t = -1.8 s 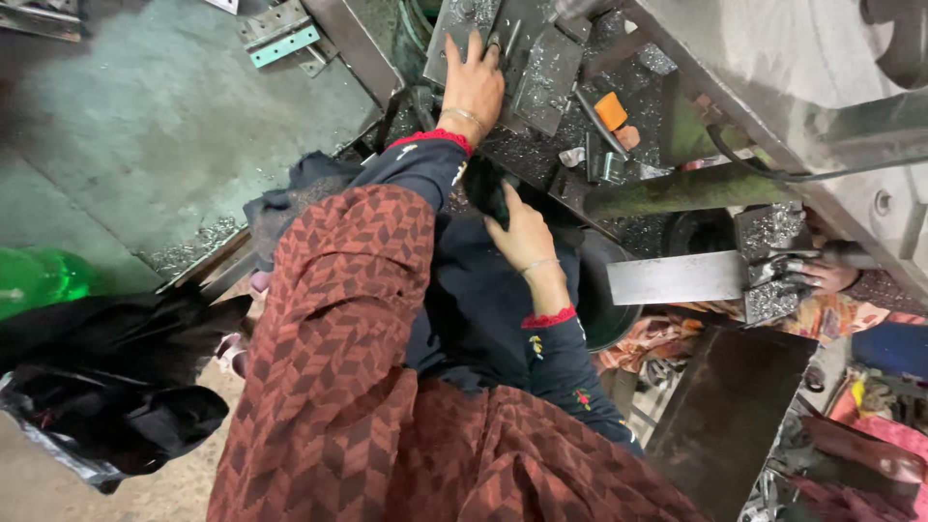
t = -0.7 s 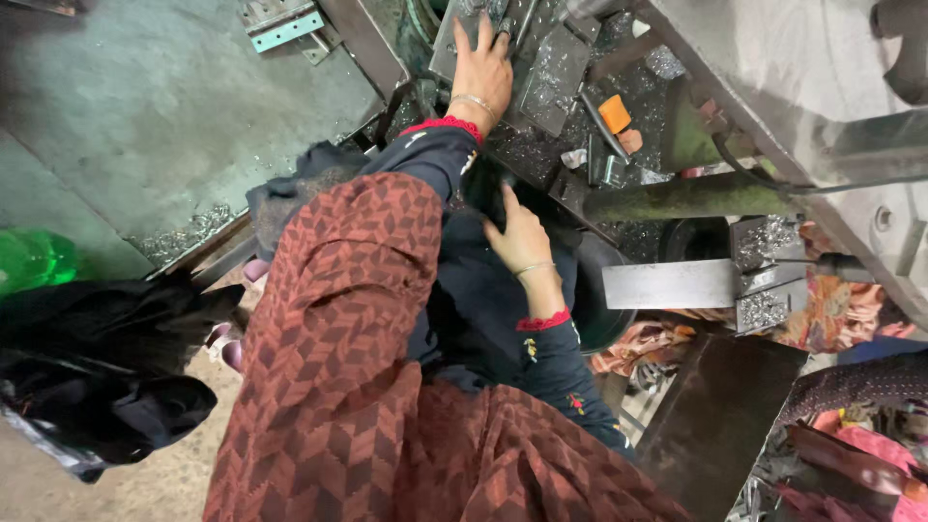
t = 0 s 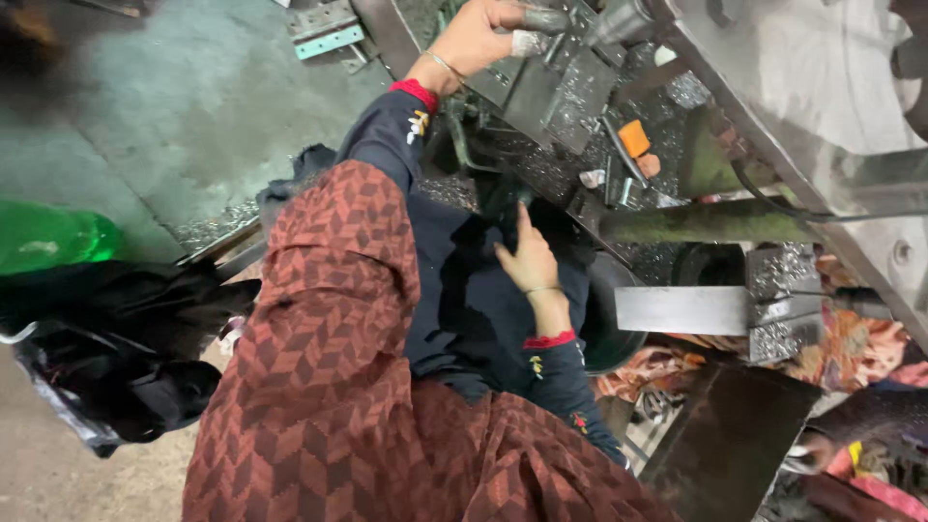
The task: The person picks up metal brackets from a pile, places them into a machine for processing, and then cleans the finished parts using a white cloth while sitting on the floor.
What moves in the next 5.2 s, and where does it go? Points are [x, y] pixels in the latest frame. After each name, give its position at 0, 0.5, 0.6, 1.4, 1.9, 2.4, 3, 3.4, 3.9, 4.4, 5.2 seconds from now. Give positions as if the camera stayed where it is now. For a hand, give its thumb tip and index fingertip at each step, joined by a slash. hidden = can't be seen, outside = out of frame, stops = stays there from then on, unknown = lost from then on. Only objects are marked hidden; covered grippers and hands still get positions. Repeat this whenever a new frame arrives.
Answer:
machine lever wrapped in dark cloth: [503, 202] [497, 192] [499, 188] [546, 188] [541, 187] [535, 188] [530, 188] [515, 198] [522, 192] [522, 193] [508, 205]
steel hinge with holes: [325, 30] [325, 30] [325, 30] [383, 27] outside [609, 69] [584, 76] [578, 56] [573, 58] [571, 58] [567, 32]
left hand: [538, 48]/[552, 24] [332, 16]/[324, 6] [327, 24]/[319, 15] [336, 53]/[319, 14] outside [524, 81]/[529, 71] [532, 110]/[528, 104] [534, 97]/[530, 88] [539, 100]/[535, 88] [536, 97]/[533, 87] [543, 68]/[540, 59]
right hand: [495, 247]/[524, 200] [503, 230]/[527, 186] [503, 227]/[526, 184] [524, 221]/[547, 180] [518, 217]/[542, 176] [516, 216]/[539, 177] [515, 221]/[538, 179] [504, 238]/[528, 193] [519, 233]/[539, 185] [514, 237]/[539, 193] [495, 248]/[524, 202]

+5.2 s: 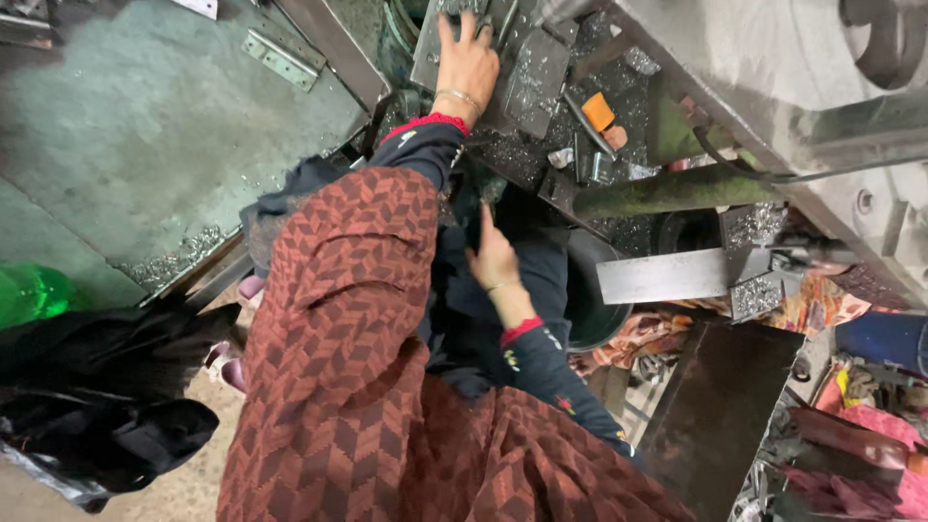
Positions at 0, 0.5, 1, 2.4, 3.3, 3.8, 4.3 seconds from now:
steel hinge with holes: [489, 32] [490, 42] [484, 35] [547, 88] [490, 80] [489, 63] [489, 47]
left hand: [486, 63]/[483, 54] [491, 75]/[486, 60] [481, 77]/[479, 61] [501, 78]/[503, 66] [480, 117]/[476, 96] [481, 102]/[475, 84] [484, 84]/[478, 71]
right hand: [467, 250]/[488, 201] [480, 242]/[498, 194] [477, 239]/[497, 190] [550, 122]/[566, 109] [483, 215]/[498, 172] [466, 246]/[490, 200] [471, 244]/[490, 193]

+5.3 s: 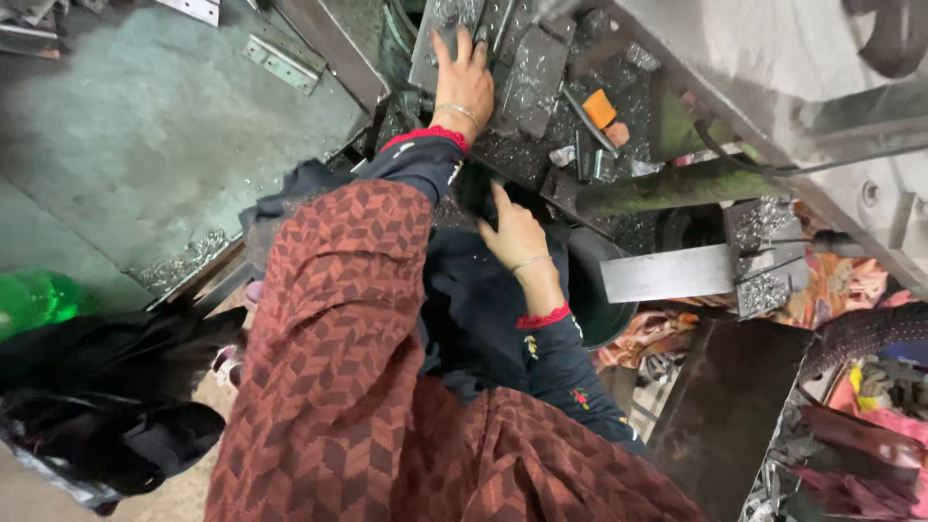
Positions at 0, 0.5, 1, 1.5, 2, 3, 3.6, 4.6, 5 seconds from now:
machine lever wrapped in dark cloth: [476, 191] [476, 195] [474, 206] [467, 194] [469, 190] [474, 190] [475, 179] [471, 199] [463, 207]
steel hinge with holes: [283, 59] [283, 59] [283, 59] [283, 59] [249, 91] [233, 160] [485, 51] [475, 55] [473, 36]
right hand: [480, 225]/[497, 182] [478, 236]/[498, 188] [466, 248]/[487, 201] [475, 220]/[488, 181] [475, 213]/[489, 176] [478, 218]/[493, 178] [476, 215]/[491, 171] [467, 238]/[488, 187] [456, 246]/[478, 195]

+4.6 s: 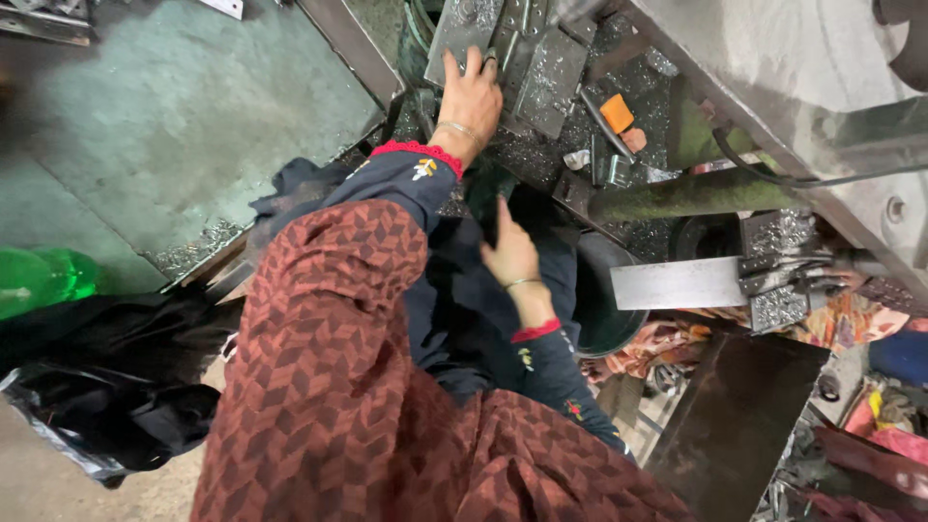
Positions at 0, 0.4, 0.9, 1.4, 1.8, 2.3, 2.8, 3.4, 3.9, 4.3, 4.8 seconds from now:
machine lever wrapped in dark cloth: [487, 203] [479, 211] [476, 215] [480, 197] [482, 206] [486, 195] [484, 195] [501, 213] [501, 213] [505, 210] [484, 204]
steel hinge with holes: [497, 61] [495, 42] [493, 40] [492, 44] [501, 29] [487, 98] [487, 92] [536, 90] [493, 97] [492, 85] [491, 72]
left hand: [495, 99]/[491, 84] [498, 79]/[495, 66] [499, 70]/[495, 58] [496, 84]/[492, 67] [509, 69]/[508, 50] [483, 127]/[479, 116] [488, 113]/[485, 96] [506, 70]/[509, 51] [487, 128]/[485, 109] [487, 117]/[484, 106] [494, 106]/[490, 96]
right hand: [482, 242]/[504, 192] [471, 249]/[495, 200] [472, 250]/[493, 202] [483, 231]/[502, 189] [483, 248]/[506, 197] [490, 225]/[508, 184] [490, 220]/[508, 181] [559, 123]/[572, 111] [512, 149]/[511, 118] [504, 179]/[514, 146] [483, 244]/[507, 196]

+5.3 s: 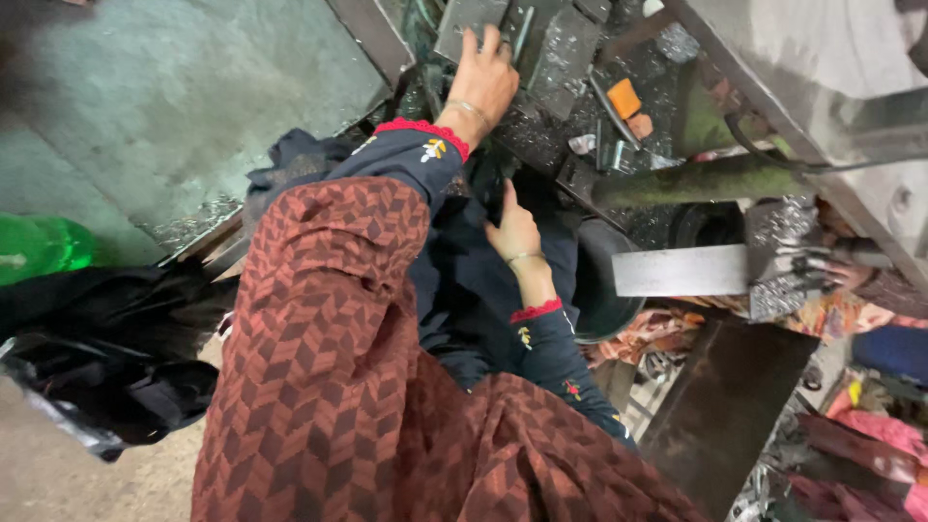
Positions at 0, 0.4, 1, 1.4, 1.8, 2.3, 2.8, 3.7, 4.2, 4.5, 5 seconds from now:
steel hinge with holes: [515, 39] [517, 42] [520, 26] [519, 10] [507, 17] [516, 15] [517, 11] [518, 10] [520, 12] [520, 1] hidden
left hand: [503, 83]/[499, 72] [509, 84]/[502, 74] [512, 61]/[507, 52] [513, 49]/[510, 39] [505, 62]/[502, 48] [510, 52]/[507, 32] [514, 50]/[510, 32] [511, 49]/[506, 35] [512, 52]/[508, 37] [512, 37]/[507, 16] [518, 197]/[523, 199]
right hand: [485, 222]/[511, 176] [489, 215]/[516, 169] [486, 224]/[511, 177] [488, 213]/[510, 170] [477, 225]/[505, 175] [482, 225]/[504, 177] [481, 226]/[506, 175] [487, 215]/[513, 167] [477, 233]/[504, 184] [478, 229]/[503, 179] [504, 223]/[526, 185]

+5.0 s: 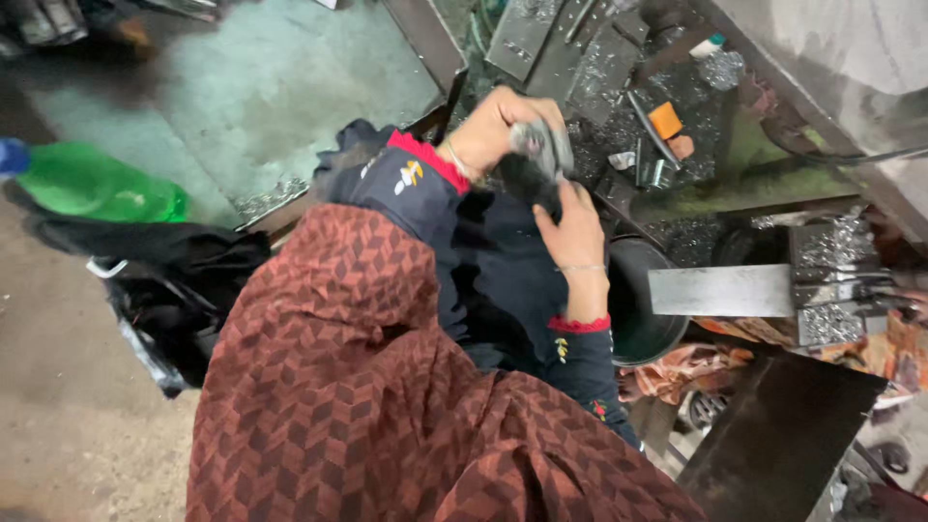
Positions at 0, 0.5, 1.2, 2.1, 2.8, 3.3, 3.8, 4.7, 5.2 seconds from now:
machine lever wrapped in dark cloth: [534, 183] [562, 202] stops
left hand: [541, 151]/[549, 160] [591, 345]/[583, 327] [591, 354]/[571, 329] [594, 364]/[617, 310] [582, 342]/[591, 297] [587, 353]/[612, 305] [592, 343]/[612, 304] [602, 350]/[618, 299] [599, 356]/[620, 308]
right hand: [538, 206]/[559, 171] [621, 371]/[645, 354] [605, 373]/[624, 373] [607, 366]/[631, 369] [582, 362]/[590, 349] [607, 354]/[616, 338] [634, 354]/[627, 325] [602, 367]/[621, 328] [603, 367]/[618, 348]

